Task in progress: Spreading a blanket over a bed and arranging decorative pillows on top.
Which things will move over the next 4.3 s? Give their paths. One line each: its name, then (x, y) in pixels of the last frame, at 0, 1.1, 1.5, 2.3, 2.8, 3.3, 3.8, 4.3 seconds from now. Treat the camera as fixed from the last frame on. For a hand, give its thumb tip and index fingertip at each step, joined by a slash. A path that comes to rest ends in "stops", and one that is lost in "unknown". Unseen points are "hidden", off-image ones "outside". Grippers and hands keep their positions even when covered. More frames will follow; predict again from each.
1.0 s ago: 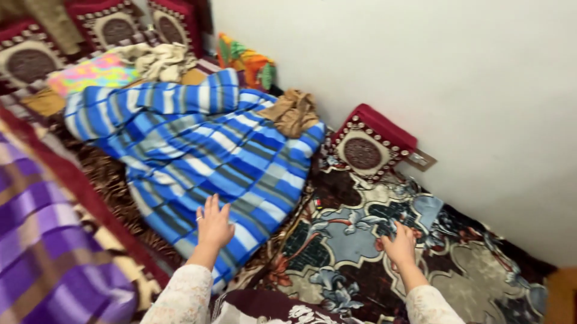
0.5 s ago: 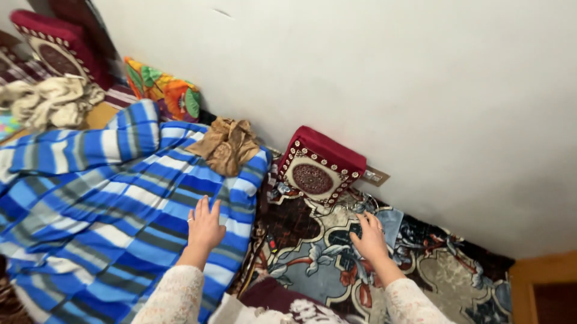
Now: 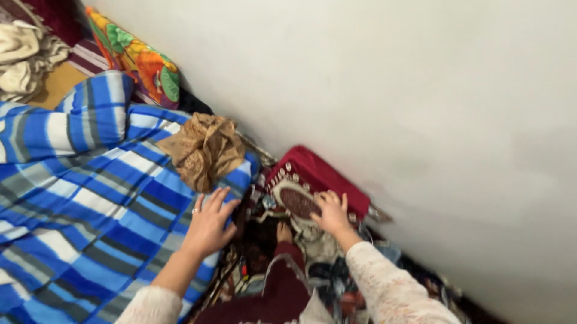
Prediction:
maroon and cream medallion cushion: (307, 198) (320, 212) (314, 231) outside hidden hidden hidden hidden
left hand: (232, 226)/(238, 201) (238, 234)/(236, 222) outside outside outside unknown
right hand: (312, 215)/(315, 197) (321, 195)/(329, 190) (332, 212)/(341, 209) outside unknown

